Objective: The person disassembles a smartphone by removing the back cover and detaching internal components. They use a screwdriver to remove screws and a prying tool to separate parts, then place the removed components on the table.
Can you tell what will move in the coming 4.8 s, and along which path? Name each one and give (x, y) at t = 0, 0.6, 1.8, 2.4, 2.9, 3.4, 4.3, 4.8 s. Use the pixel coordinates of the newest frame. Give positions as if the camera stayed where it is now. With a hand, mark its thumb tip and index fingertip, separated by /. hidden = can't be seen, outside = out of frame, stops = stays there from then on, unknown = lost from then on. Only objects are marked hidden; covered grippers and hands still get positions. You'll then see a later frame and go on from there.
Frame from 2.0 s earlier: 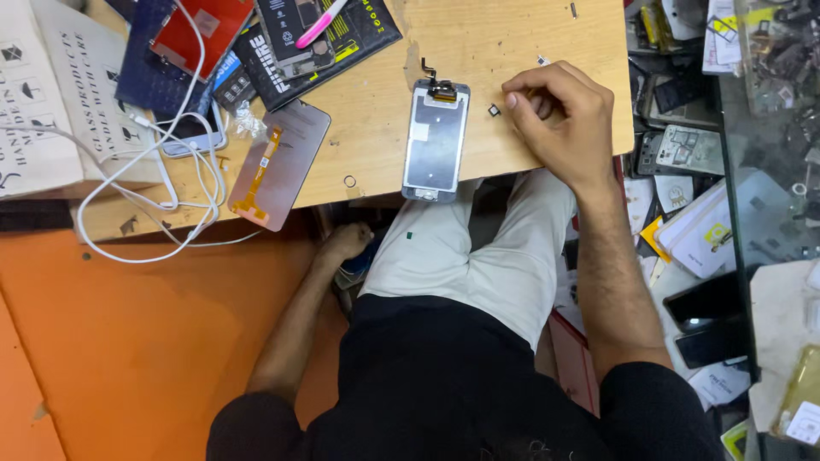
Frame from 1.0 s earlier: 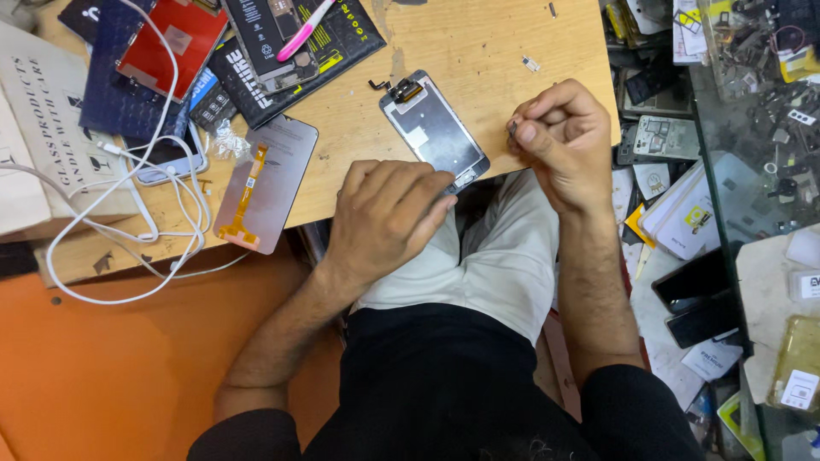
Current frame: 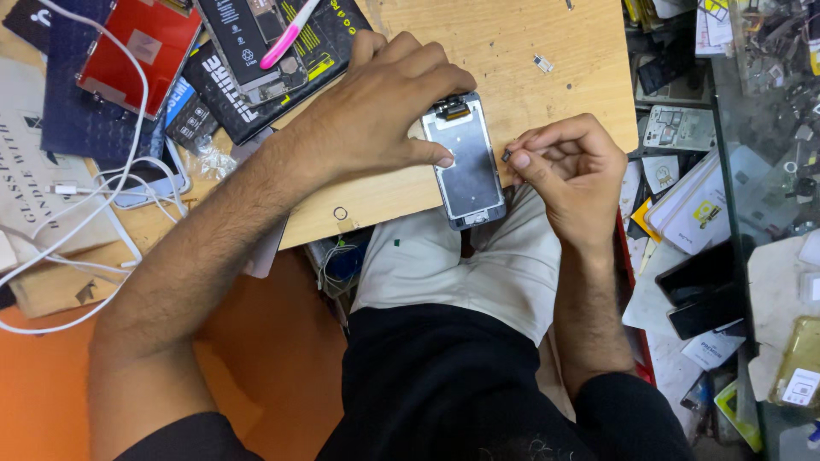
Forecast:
phone screen assembly with flex cable: (464, 160) (465, 171) (464, 171) (464, 169) (484, 163) (485, 147) (471, 154) (471, 151)
small black earpiece speaker: (507, 155) (477, 114) (469, 113) (490, 121) hidden hidden hidden hidden
left hand: (448, 166)/(465, 93) (445, 117)/(460, 109) (446, 118)/(445, 106) (444, 119)/(447, 106) (454, 63)/(418, 37) (477, 88)/(490, 59) (474, 106)/(490, 94) (476, 107)/(492, 93)
right hand: (518, 155)/(538, 140) (492, 110)/(501, 94) (479, 108)/(498, 95) (518, 179)/(539, 165) (508, 212)/(527, 167) (507, 200)/(526, 155) (503, 99)/(510, 72) (502, 108)/(496, 94)

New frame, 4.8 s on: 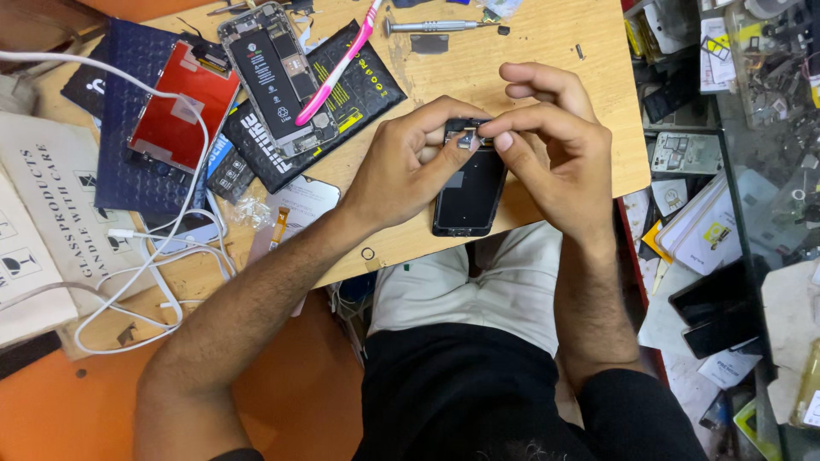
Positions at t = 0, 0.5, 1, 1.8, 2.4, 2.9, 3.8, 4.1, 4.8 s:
small black earpiece speaker: hidden hidden hidden hidden hidden hidden (510, 155) (544, 145) (478, 141)
left hand: (472, 141)/(487, 127) (477, 149)/(493, 130) (466, 150)/(475, 99) (474, 156)/(469, 115) (465, 148)/(462, 97) (464, 145)/(454, 99) stops
right hand: (496, 140)/(490, 129) (496, 131)/(508, 106) (495, 134)/(513, 121) (493, 135)/(531, 122) (486, 131)/(520, 118) (528, 130)/(535, 121) (512, 163)/(520, 146) (537, 149)/(554, 132) (484, 148)/(491, 129)

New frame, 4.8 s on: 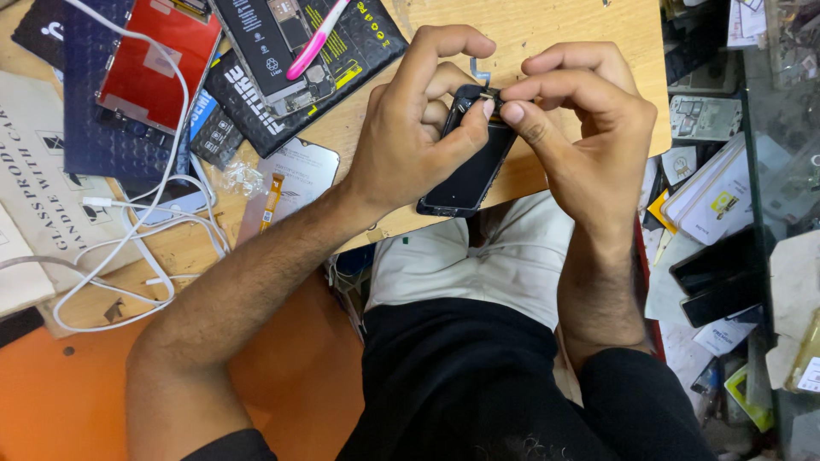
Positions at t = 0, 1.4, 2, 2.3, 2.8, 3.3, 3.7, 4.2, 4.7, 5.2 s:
left hand: (480, 112)/(472, 57) (484, 118)/(480, 50) (479, 115)/(471, 40) (486, 127)/(477, 50) (486, 122)/(476, 49) (479, 115)/(470, 43) (479, 122)/(470, 58) (481, 122)/(474, 55) (482, 125)/(474, 59) (486, 129)/(482, 63)
right hand: (504, 109)/(513, 86) (509, 105)/(530, 88) (506, 109)/(536, 93) (509, 114)/(539, 95) (508, 116)/(530, 95) (510, 119)/(523, 95) (503, 119)/(516, 101) (505, 112)/(515, 102) (500, 116)/(522, 100) (501, 125)/(527, 100)

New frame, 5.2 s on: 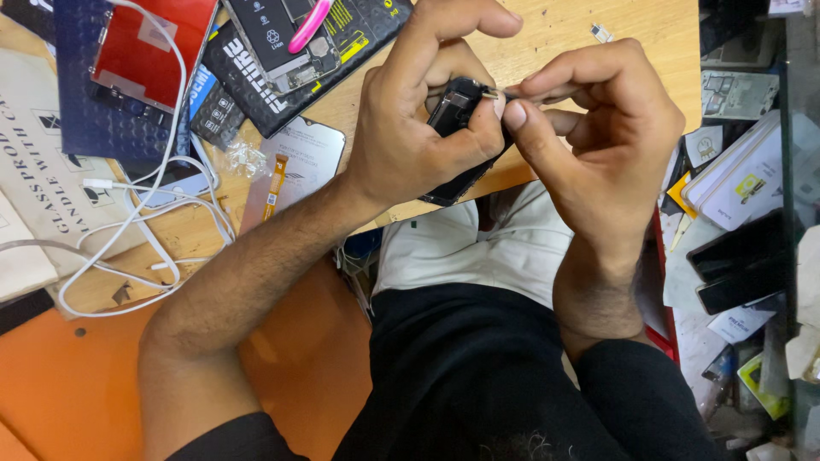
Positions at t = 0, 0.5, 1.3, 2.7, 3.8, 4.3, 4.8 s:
phone screen assembly with flex cable: (468, 141) (472, 137) (474, 137) (469, 133) (445, 95) (454, 91) (429, 60)
small silver metal bracket: (601, 33) (601, 33) (601, 33) (601, 33) (601, 33) (613, 19) (612, 26)
left hand: (497, 106)/(494, 30) (500, 96)/(498, 60) (506, 94)/(494, 85) (508, 98)/(498, 84) (460, 14)/(449, 18) (460, 2)/(454, 5) outside
right hand: (513, 101)/(544, 73) (518, 88)/(545, 74) (517, 97)/(544, 61) (520, 93)/(549, 62) outside (618, 36)/(631, 28) (628, 35)/(644, 39)

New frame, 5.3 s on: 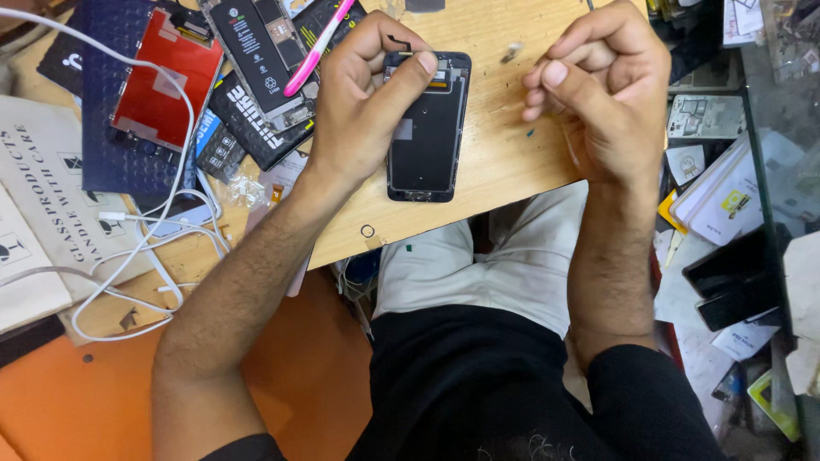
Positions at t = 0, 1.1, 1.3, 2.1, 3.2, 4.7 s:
phone screen assembly with flex cable: (427, 127) (374, 94) (397, 93) (435, 97) (443, 104) (472, 141)
small silver metal bracket: (511, 51) (415, 78) (490, 43) (461, 38) hidden hidden
left hand: (427, 61)/(423, 59) (341, 15)/(349, 30) (383, 26)/(385, 25) (436, 55)/(428, 37) (446, 77)/(443, 52) (485, 174)/(507, 115)
right hand: (558, 68)/(575, 47) (425, 83)/(430, 71) (490, 45)/(498, 5) (472, 51)/(489, 30) (461, 54)/(471, 52) (516, 129)/(535, 117)

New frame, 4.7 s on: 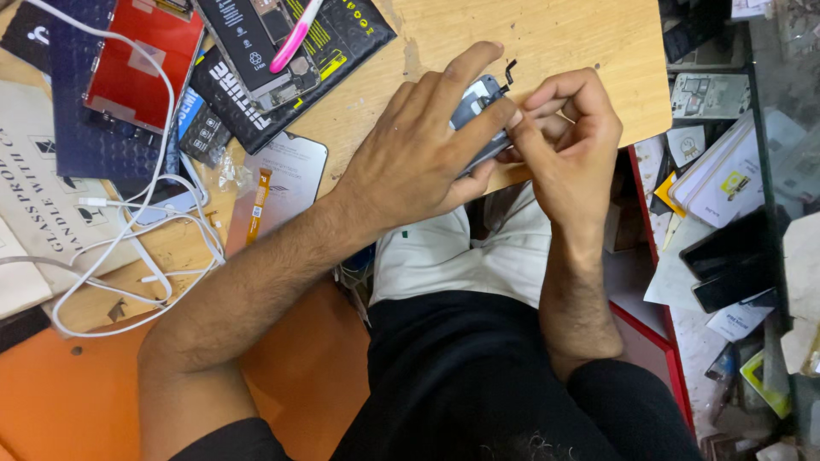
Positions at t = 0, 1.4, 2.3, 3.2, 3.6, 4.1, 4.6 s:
phone screen assembly with flex cable: (471, 128) (457, 123) (453, 125) (454, 133) stops
silver precision screwdriver: hidden outside outside (611, 28) (573, 76) (565, 78) (565, 82)
left hand: (486, 163)/(509, 100) (476, 151)/(487, 113) (470, 159)/(490, 116) (462, 163)/(486, 121) stops
right hand: (518, 116)/(539, 103) outside (596, 12)/outside (590, 40)/outside (532, 110)/(648, 39) (531, 108)/(636, 40) (532, 108)/(640, 45)

